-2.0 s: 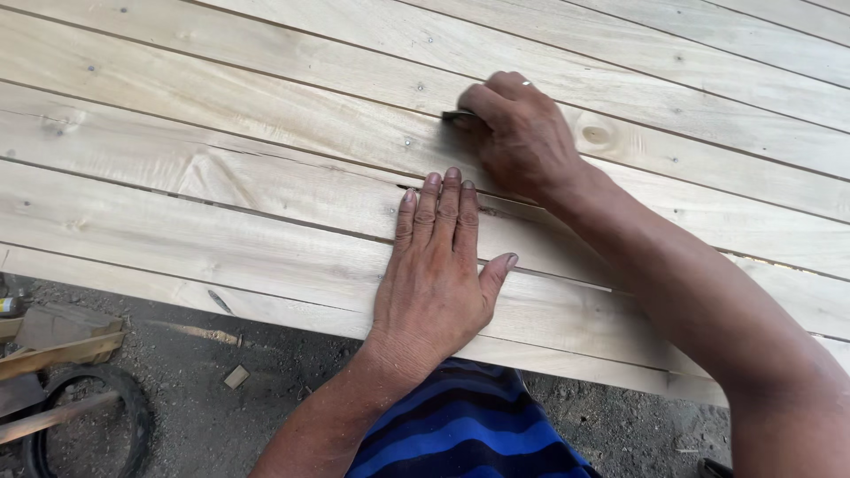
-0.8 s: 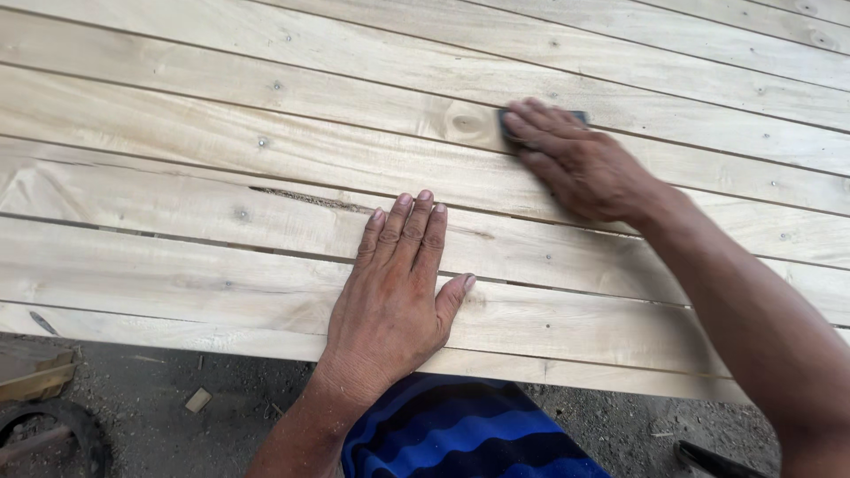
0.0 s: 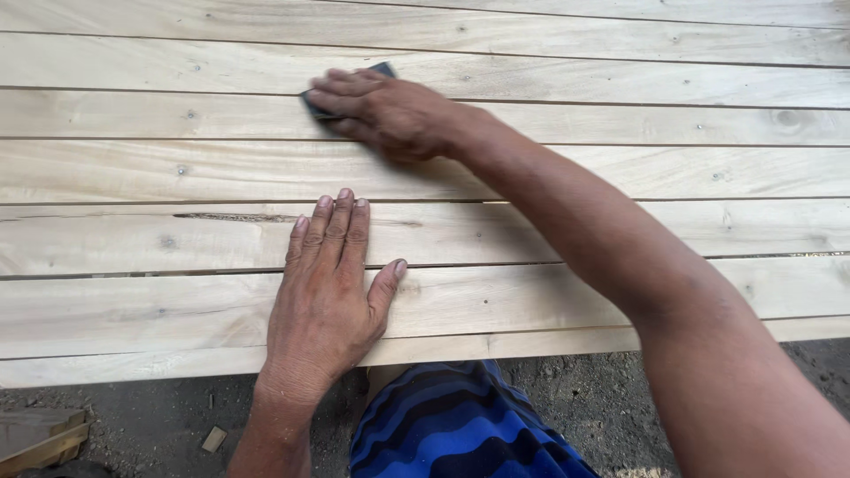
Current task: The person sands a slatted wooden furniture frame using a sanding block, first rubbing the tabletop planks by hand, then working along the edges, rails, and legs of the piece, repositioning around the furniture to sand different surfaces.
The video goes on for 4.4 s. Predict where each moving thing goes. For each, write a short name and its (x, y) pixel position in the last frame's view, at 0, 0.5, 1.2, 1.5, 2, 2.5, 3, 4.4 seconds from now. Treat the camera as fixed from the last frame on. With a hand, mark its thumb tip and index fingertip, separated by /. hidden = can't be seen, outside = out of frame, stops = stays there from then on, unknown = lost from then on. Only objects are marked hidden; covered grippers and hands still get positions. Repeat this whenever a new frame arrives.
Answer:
dark folded sandpaper: (345, 92) (749, 172) (726, 295) (742, 299) (753, 303) (522, 336) (371, 344) outside
left hand: (396, 265)/(355, 202) (624, 273)/(609, 188) (601, 380)/(634, 274) (592, 371)/(629, 269) (473, 369)/(529, 279) (376, 390)/(435, 318) (296, 351)/(334, 291) outside
right hand: (342, 134)/(318, 95) (724, 191)/(718, 157) (706, 311)/(705, 266) (700, 305)/(712, 266) (711, 308)/(723, 273) (506, 355)/(513, 314) (358, 366)/(367, 330) outside

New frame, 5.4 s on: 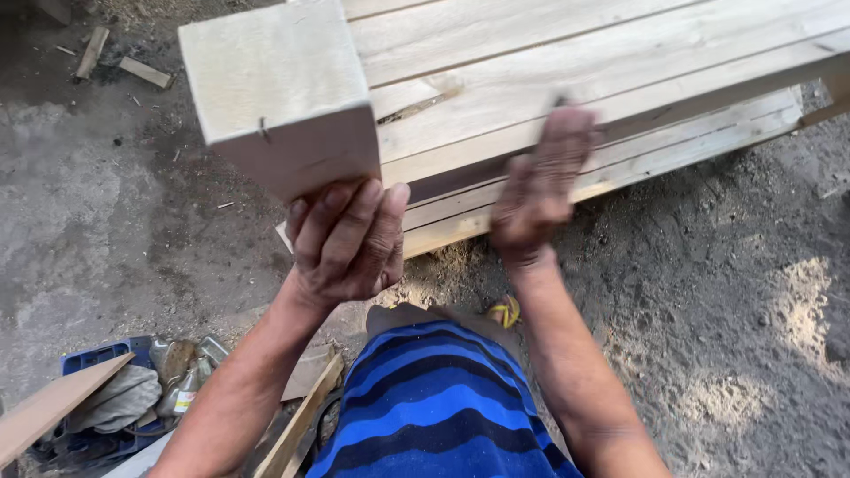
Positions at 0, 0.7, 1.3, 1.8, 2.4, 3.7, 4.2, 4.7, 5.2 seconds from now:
dark folded sandpaper: (559, 106) (516, 132) (503, 156) (642, 123) (754, 92) (843, 72) outside (845, 78) (846, 82)
left hand: (389, 212)/(402, 192) (390, 246)/(397, 206) (391, 265)/(408, 219) (494, 233)/(519, 204) (734, 109)/(757, 41) (762, 80)/(802, 15) (768, 75)/(816, 9) (777, 81)/(822, 9) (828, 70)/(818, 17)
right hand: (518, 161)/(538, 120) (495, 175)/(509, 134) (472, 187)/(467, 156) (607, 139)/(651, 105) (746, 104)/(754, 83) (844, 71)/(841, 55) outside outside/(831, 58) (754, 112)/(765, 94)

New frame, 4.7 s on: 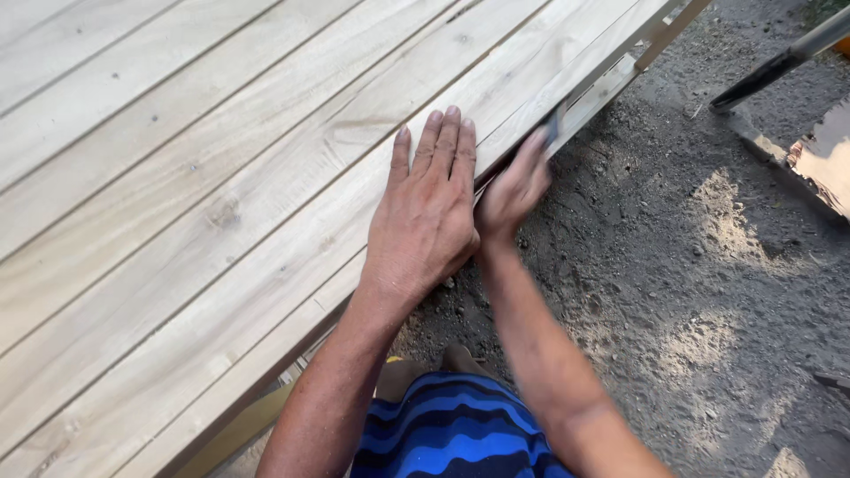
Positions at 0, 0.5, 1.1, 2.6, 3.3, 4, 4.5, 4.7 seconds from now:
dark folded sandpaper: (552, 129) (555, 132) (559, 135) (540, 132) (638, 37) (672, 7) (656, 25) (664, 22)
left hand: (459, 196)/(460, 122) (488, 181)/(463, 126) (492, 184)/(469, 123) (525, 154)/(474, 91) (562, 114)/(508, 60) (590, 71)/(536, 23) (592, 80)/(547, 22) (590, 79)/(557, 18)
right hand: (552, 136)/(538, 109) (486, 197)/(498, 164) (544, 150)/(533, 122) (538, 149)/(571, 99) (616, 67)/(622, 42) (661, 32)/(646, 14) (651, 48)/(643, 24) (658, 35)/(666, 12)

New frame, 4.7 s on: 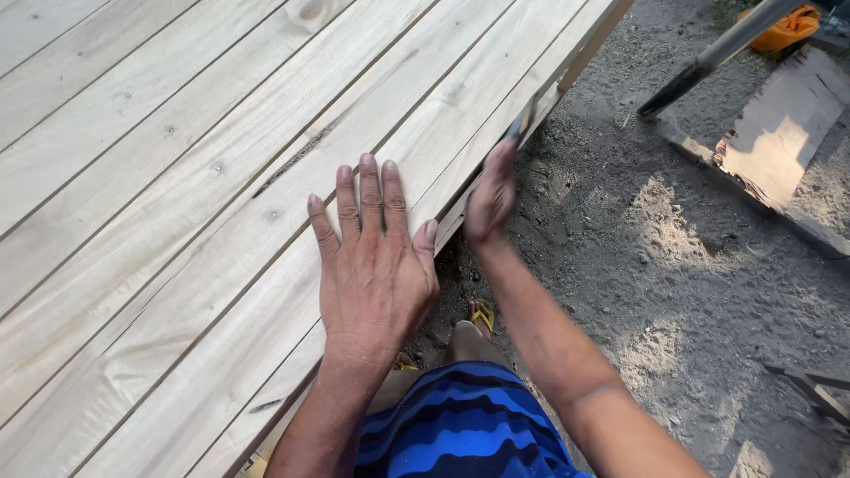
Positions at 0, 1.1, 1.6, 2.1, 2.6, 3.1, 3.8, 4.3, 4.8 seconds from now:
dark folded sandpaper: (518, 127) outside outside outside outside outside outside outside outside
left hand: (430, 224)/(385, 162) (549, 84)/(532, 25) (570, 64)/(551, 2) (575, 58)/outside (581, 54)/outside (594, 20)/outside outside outside outside
right hand: (509, 148)/(523, 110) outside outside outside outside outside outside outside outside

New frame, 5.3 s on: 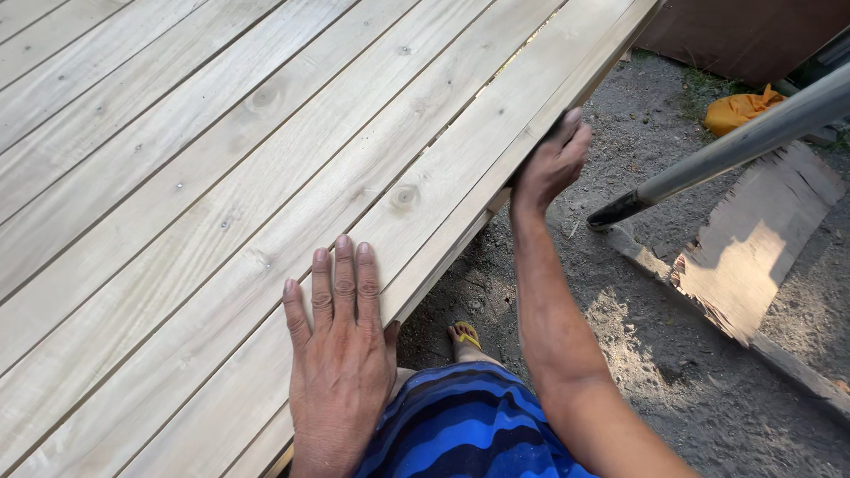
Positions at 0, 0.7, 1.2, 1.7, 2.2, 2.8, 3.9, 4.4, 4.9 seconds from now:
dark folded sandpaper: (542, 143) (567, 104) (556, 116) (563, 112) (558, 115) (449, 161) outside outside (100, 97)
left hand: (394, 329)/(361, 243) (398, 317)/(365, 238) (462, 223)/(457, 154) (475, 203)/(474, 135) (499, 173)/(495, 106) (480, 191)/(410, 138) (440, 172)/(352, 153) (348, 94)/(267, 71) (351, 88)/(265, 69)
right hand: (568, 126)/(548, 138) (583, 106)/(559, 118) (574, 113)/(555, 120) (591, 88)/(571, 102) (602, 70)/(584, 82) (448, 130)/(455, 113) outside outside (74, 85)/(83, 69)

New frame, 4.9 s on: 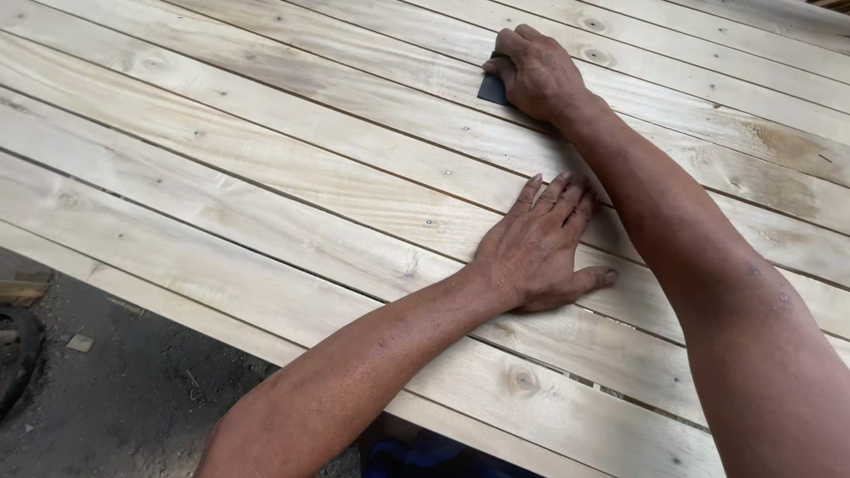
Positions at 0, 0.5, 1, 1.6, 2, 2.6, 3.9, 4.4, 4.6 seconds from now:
dark folded sandpaper: (495, 84) (719, 162) (501, 74) (583, 112) (518, 89) (481, 78) (481, 121) (581, 163) (521, 145)
left hand: (610, 276)/(586, 191) (525, 279)/(501, 199) (511, 269)/(481, 193) (507, 262)/(478, 191) (511, 263)/(481, 193) (511, 260)/(483, 193) stops
right hand: (495, 66)/(512, 64) (664, 164)/(706, 152) (490, 109)/(518, 58) (561, 129)/(562, 98) (518, 110)/(521, 93) (486, 94)/(487, 81) (483, 141)/(483, 131) (550, 172)/(545, 145) (523, 161)/(519, 143)

